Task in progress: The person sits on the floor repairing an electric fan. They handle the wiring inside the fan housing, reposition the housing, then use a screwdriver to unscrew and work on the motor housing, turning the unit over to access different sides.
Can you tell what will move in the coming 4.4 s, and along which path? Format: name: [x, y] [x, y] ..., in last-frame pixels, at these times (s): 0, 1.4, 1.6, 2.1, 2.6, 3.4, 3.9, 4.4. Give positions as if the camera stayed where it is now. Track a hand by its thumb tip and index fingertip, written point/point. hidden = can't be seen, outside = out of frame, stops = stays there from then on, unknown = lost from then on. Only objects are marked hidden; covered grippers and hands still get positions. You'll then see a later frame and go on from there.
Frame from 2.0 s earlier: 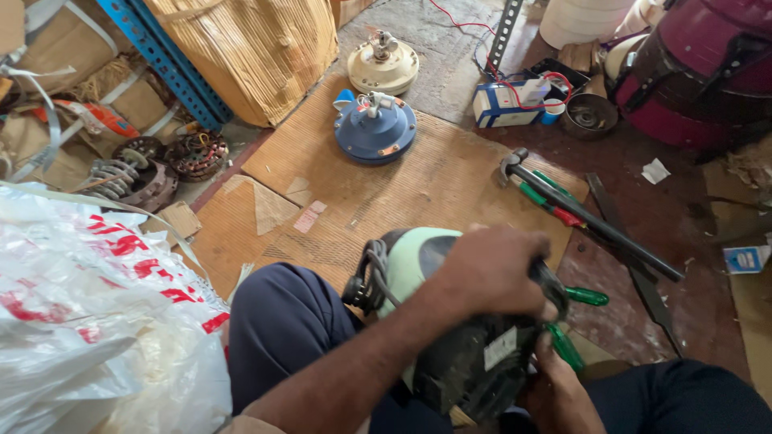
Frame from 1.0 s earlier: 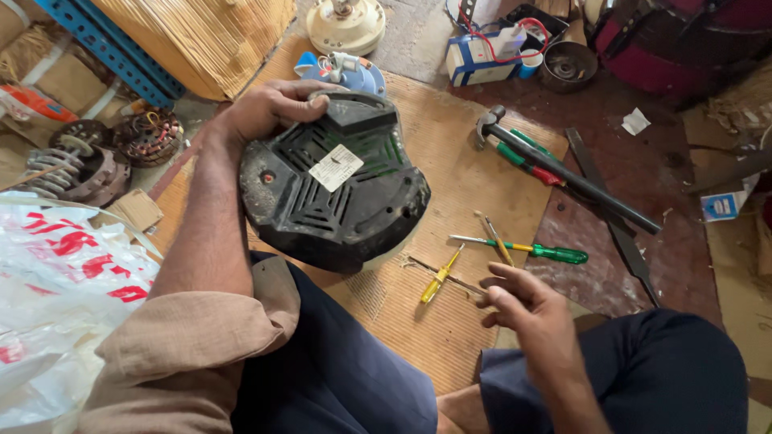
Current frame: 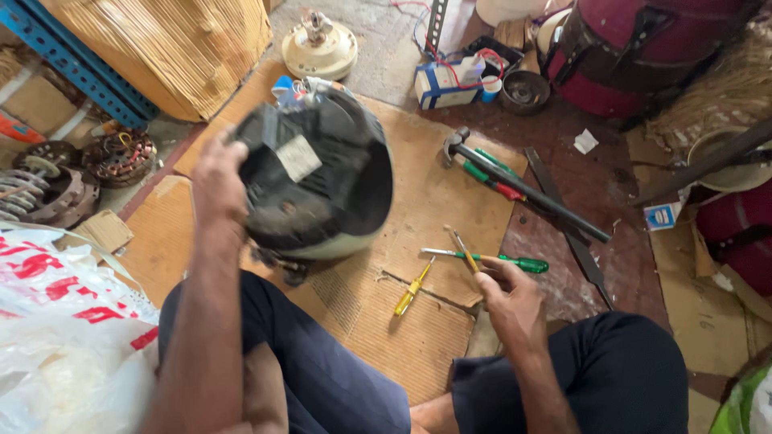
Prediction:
green and black appliance housing with cord: [311, 178] [487, 182] [503, 186] [523, 185] [514, 189] [528, 227] [521, 237] [546, 246]
blue ceiling fan motor: [311, 94] [311, 94] [313, 115] [359, 89] [368, 87] stops
left hand: [239, 145]/[234, 122] [300, 106]/[284, 110] [317, 121]/[290, 127] [384, 119]/[374, 99] [341, 106]/[342, 103] [234, 240]/[252, 190] [239, 253]/[242, 191] [245, 247]/[245, 182]
right hand: [480, 272]/[482, 254] [526, 174]/[544, 148] [547, 185]/[558, 149] [573, 176]/[586, 143] [573, 173]/[583, 142] [593, 214]/[609, 186] [602, 220]/[611, 198] [621, 230]/[623, 213]

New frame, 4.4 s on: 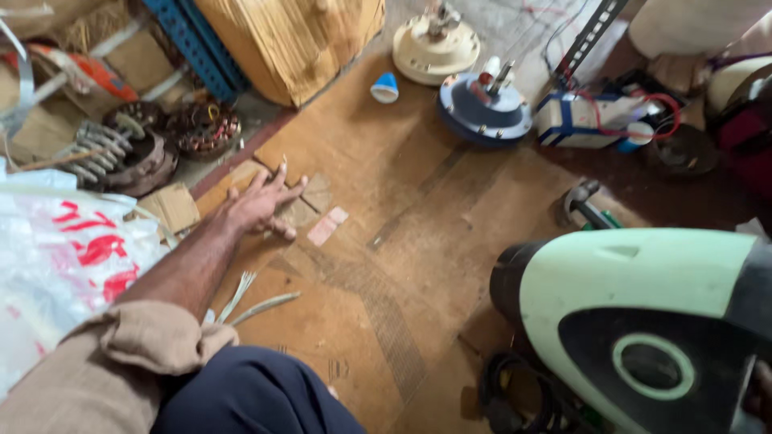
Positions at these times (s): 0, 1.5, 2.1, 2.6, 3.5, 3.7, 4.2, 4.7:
green and black appliance housing with cord: [639, 338] [430, 211] [390, 213] [368, 225] [394, 241] [418, 254] [447, 268] [453, 268]
small yellow screwdriver: hidden [456, 351] [472, 328] [517, 297] [523, 299] [547, 282] [583, 309] [582, 311]
left hand: [299, 244]/[315, 175] [376, 148]/[394, 151] [317, 178]/[333, 177] [325, 236]/[310, 192] [320, 215]/[332, 205] [338, 222]/[350, 205] [372, 235]/[382, 214] [375, 232]/[383, 212]
right hand: [761, 357]/[766, 334] [519, 347]/[519, 346] [491, 355]/[491, 353] [517, 325]/[521, 321] [532, 321]/[536, 318] [553, 312]/[551, 303] [614, 335]/[603, 313] [608, 340]/[596, 318]

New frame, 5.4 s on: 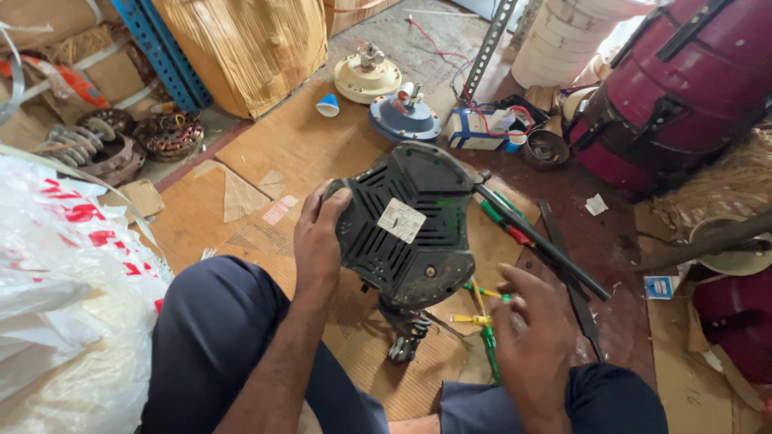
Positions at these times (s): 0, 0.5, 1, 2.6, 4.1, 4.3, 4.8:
green and black appliance housing with cord: [404, 227] [414, 226] [420, 226] [412, 203] [407, 231] [410, 230] [417, 228]
small yellow screwdriver: [475, 319] [475, 319] [475, 319] [486, 293] [491, 302] [489, 316] [492, 329]
left hand: [339, 195]/[341, 182] [358, 191]/[353, 180] [363, 189]/[352, 177] [367, 170]/[377, 144] [354, 198]/[346, 184] [356, 195]/[348, 181] [363, 192]/[356, 181]
right hand: [496, 308]/[505, 277] [453, 311]/[452, 272] [474, 293]/[479, 257] [496, 287]/[501, 286] [514, 317]/[507, 307] [516, 323]/[509, 313] [520, 344]/[512, 328]

